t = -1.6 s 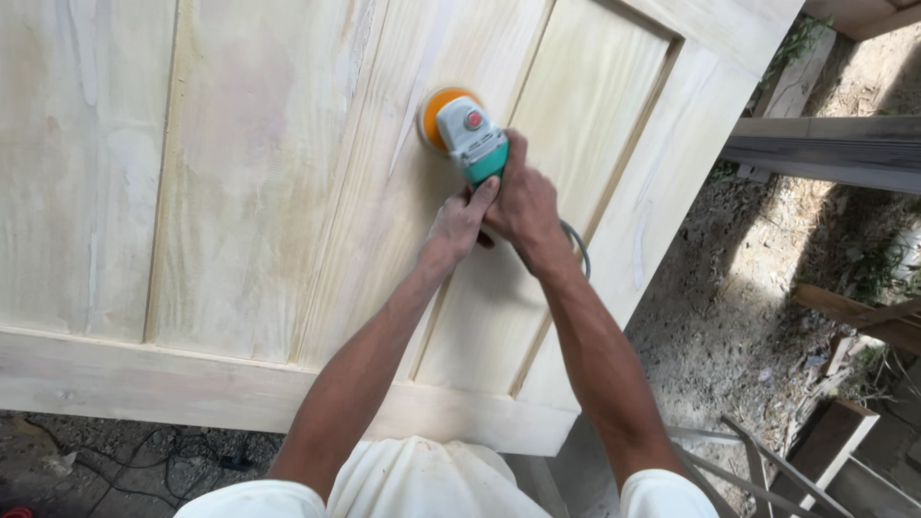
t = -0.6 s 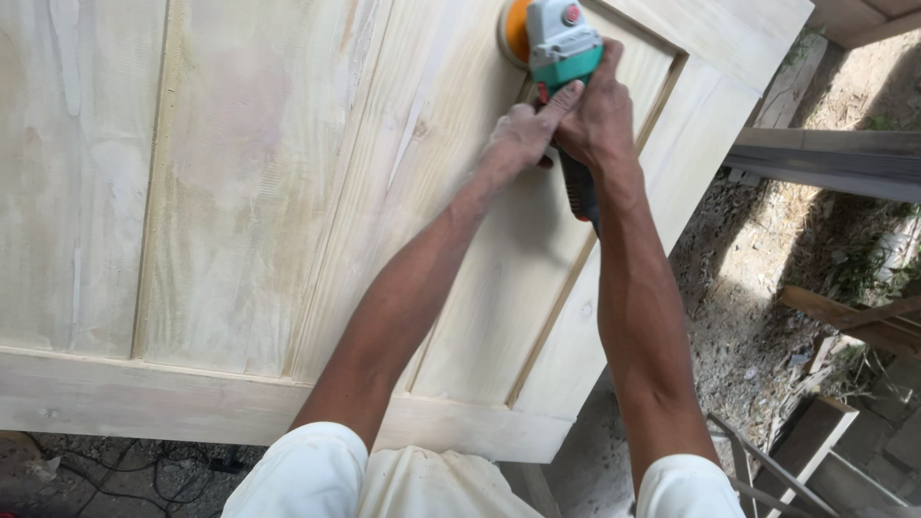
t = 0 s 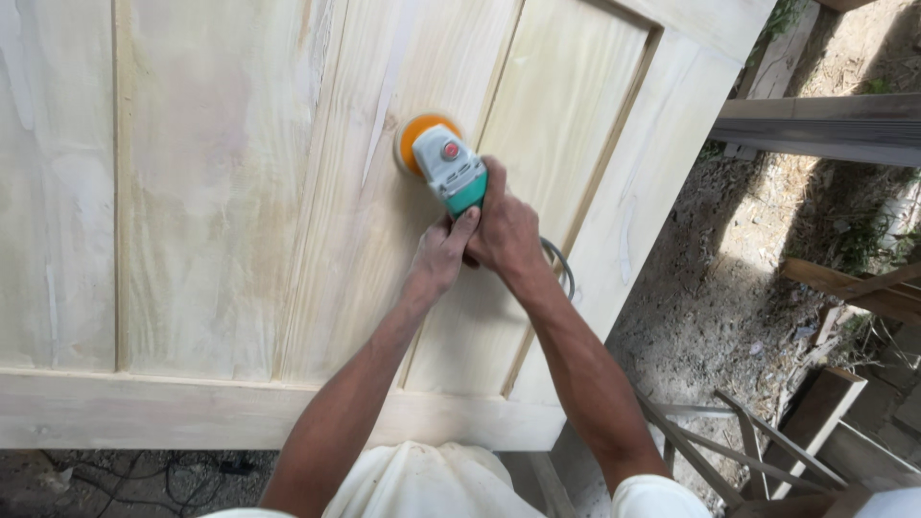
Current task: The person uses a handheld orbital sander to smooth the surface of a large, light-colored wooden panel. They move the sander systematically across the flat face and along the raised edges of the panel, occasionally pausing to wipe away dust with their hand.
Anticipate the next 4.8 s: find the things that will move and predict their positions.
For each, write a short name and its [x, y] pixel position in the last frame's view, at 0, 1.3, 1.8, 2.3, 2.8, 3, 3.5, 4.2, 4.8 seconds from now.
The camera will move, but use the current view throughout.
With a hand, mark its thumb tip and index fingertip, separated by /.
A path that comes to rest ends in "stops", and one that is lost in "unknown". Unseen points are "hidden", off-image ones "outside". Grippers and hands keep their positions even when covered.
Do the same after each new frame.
teal and grey corded sander with orange disc: [458, 178] [561, 120] [495, 246] [510, 219] [483, 251] [451, 324] [440, 299] [421, 397] [343, 401]
left hand: [475, 208]/[476, 214] [577, 144]/[552, 167] [504, 274]/[499, 270] [521, 253]/[516, 255] [494, 282]/[495, 276] [465, 354]/[465, 330] [446, 331]/[454, 310] [431, 426]/[438, 409] [349, 434]/[375, 411]
right hand: [454, 209]/[488, 156] [542, 142]/[589, 101] [484, 271]/[521, 227] [498, 250]/[535, 208] [477, 286]/[505, 245] [452, 350]/[469, 307] [434, 320]/[448, 286] [416, 419]/[428, 382] [351, 418]/[351, 382]

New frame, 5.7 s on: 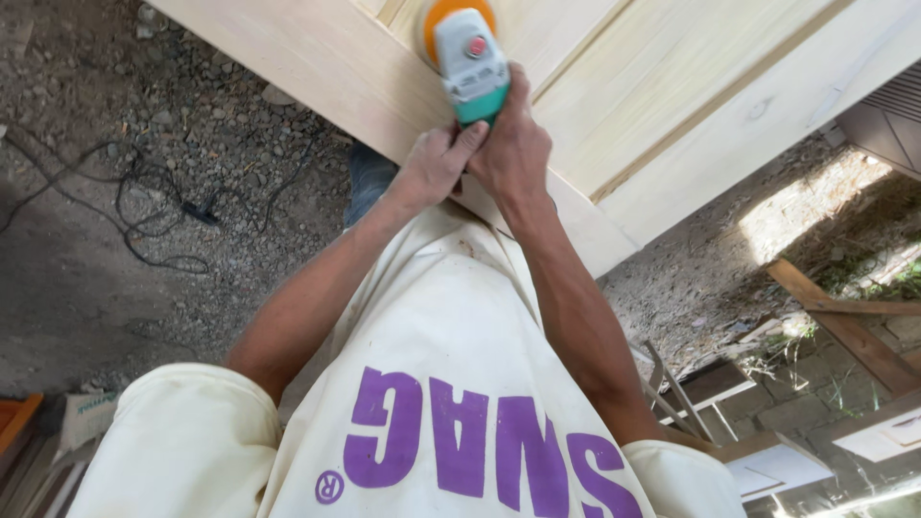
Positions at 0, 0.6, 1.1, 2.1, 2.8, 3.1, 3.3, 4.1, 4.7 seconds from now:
teal and grey corded sander with orange disc: [476, 86] [526, 59] [573, 15] [465, 48] [472, 54] [458, 65] [486, 91] outside outside
left hand: [481, 126]/[476, 145] [530, 99]/[524, 106] [565, 59]/[559, 65] [477, 88]/[490, 98] [477, 97]/[487, 110] [469, 105]/[481, 122] [494, 129]/[496, 147] [599, 194]/[589, 184] [587, 163]/[593, 152]
right hand: [460, 123]/[514, 65] [505, 94]/[568, 36] [546, 54]/outside [472, 95]/[509, 10] [470, 101]/[521, 28] [467, 115]/[506, 35] [489, 138]/[534, 64] outside [768, 23]/outside

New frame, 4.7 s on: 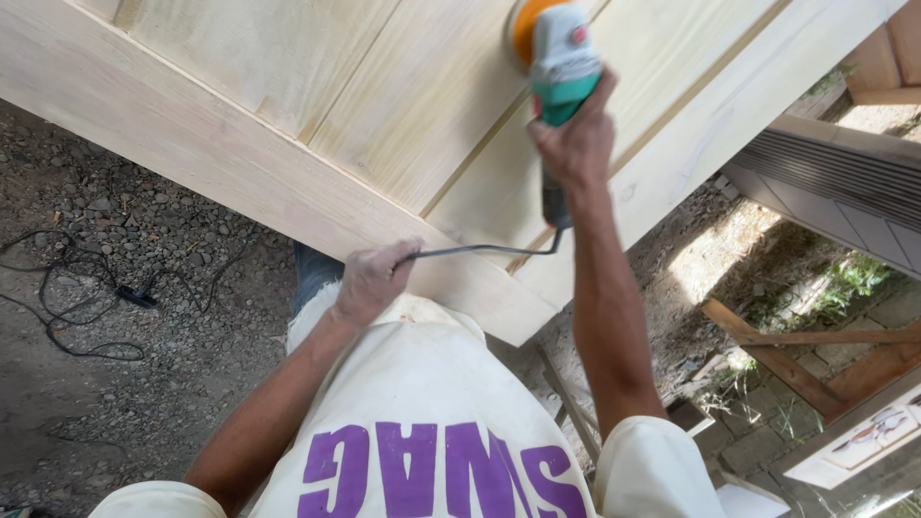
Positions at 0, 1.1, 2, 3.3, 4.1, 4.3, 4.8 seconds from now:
teal and grey corded sander with orange disc: [564, 83] [324, 151] [190, 35] outside [219, 74] outside outside
left hand: [416, 254]/[421, 244] [329, 192]/[334, 188] [197, 74]/[228, 87] [255, 25]/[294, 63] [242, 119]/[265, 133] outside/[308, 27] outside
right hand: [544, 121]/[595, 68] [304, 192]/[349, 126] [212, 92]/outside [255, 39]/outside [205, 108]/[239, 28] outside outside

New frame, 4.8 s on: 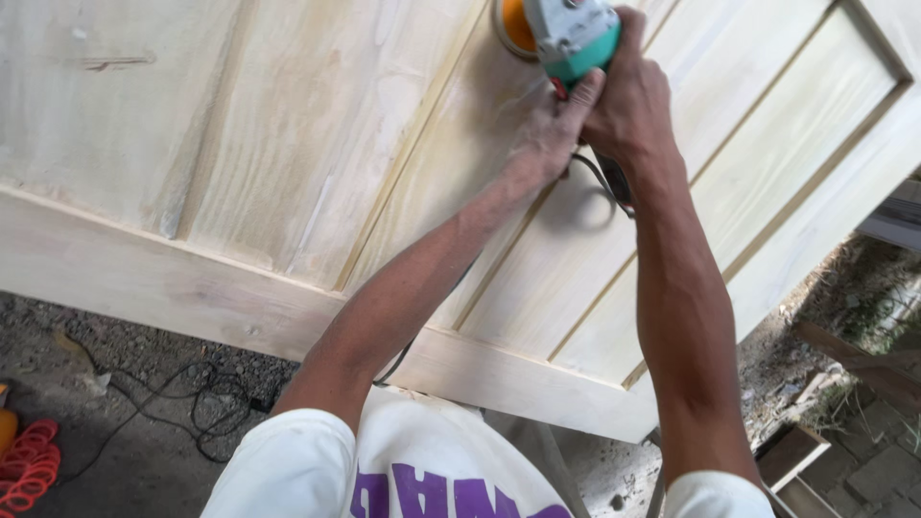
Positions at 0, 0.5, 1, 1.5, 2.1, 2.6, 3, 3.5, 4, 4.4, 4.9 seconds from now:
teal and grey corded sander with orange disc: [578, 50] [533, 76] [488, 197] outside [559, 143] [651, 44] [618, 70] [541, 146] [619, 40] outside outside
left hand: [597, 75]/[587, 99] [528, 222]/[518, 194] [427, 359]/[430, 337] [525, 299]/[552, 283] [669, 236]/[618, 160] [730, 159]/[704, 69] [693, 185]/[669, 99] [616, 246]/[583, 174] [702, 160]/[673, 70] [842, 42]/outside outside
right hand: [553, 91]/[614, 13] [514, 116]/[562, 47] [489, 228]/[517, 167] [636, 31]/outside [565, 175]/[583, 118] [648, 61]/[679, 15] [619, 103]/[648, 46] [557, 170]/[569, 109] [619, 62]/[645, 8] outside outside

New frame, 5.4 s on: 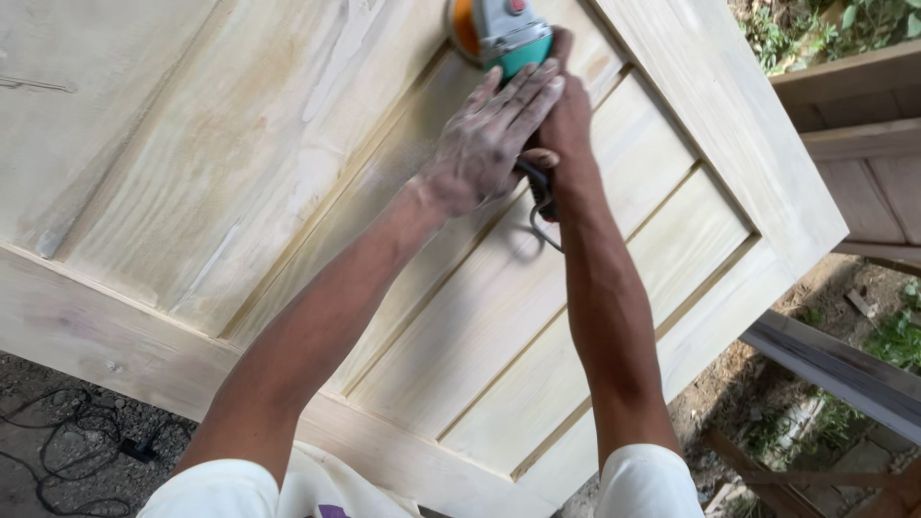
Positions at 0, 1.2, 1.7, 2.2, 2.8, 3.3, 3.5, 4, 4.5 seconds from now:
teal and grey corded sander with orange disc: [515, 46] [542, 35] [634, 115] [645, 146] [650, 143] [637, 145] [620, 155] [492, 324] [620, 203]
left hand: [549, 152]/[554, 82] [575, 119]/[584, 56] [662, 214]/[667, 150] [669, 243]/[674, 180] [679, 240]/[682, 177] [667, 238]/[670, 177] [649, 252]/[653, 190] [541, 424]/[528, 360] [657, 297]/[658, 236]
right hand: [511, 68]/[541, 34] [542, 39]/[542, 43] [623, 127]/[651, 113] [626, 164]/[658, 147] [625, 156]/[659, 138] [616, 160]/[655, 141] [596, 174]/[633, 152] [494, 344]/[513, 297] [612, 217]/[639, 191]

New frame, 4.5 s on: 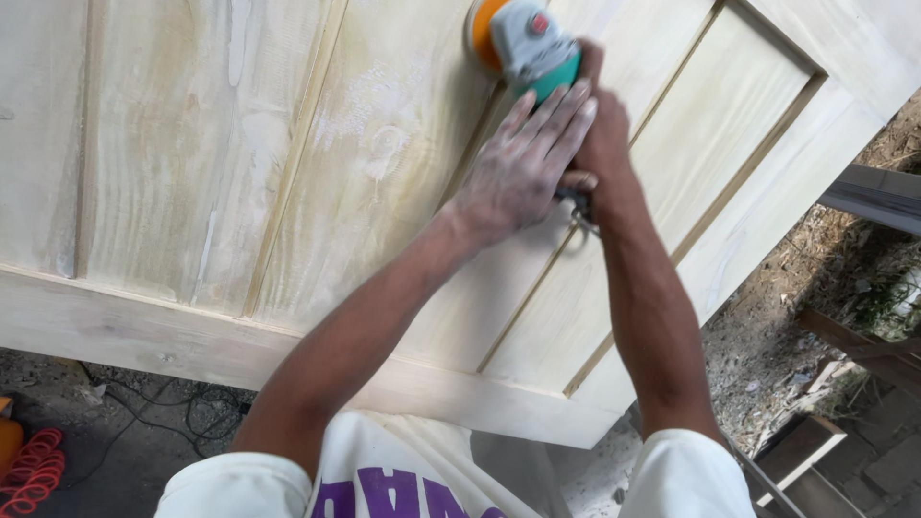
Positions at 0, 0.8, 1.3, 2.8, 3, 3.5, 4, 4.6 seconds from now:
teal and grey corded sander with orange disc: [544, 66] [475, 147] [405, 222] [391, 285] [411, 264] [485, 96] outside [402, 172]
left hand: [596, 181]/[588, 100] [518, 247]/[506, 177] [462, 309]/[444, 252] [439, 361]/[420, 311] [452, 344]/[437, 294] [541, 194]/[535, 129] [608, 36]/outside [446, 259]/[430, 204]
right hand: [550, 89]/[579, 45] [483, 166]/[503, 120] [426, 237]/[432, 184] [413, 294]/[415, 250] [430, 276]/[435, 232] [495, 111]/[514, 72] outside [420, 197]/[435, 149]

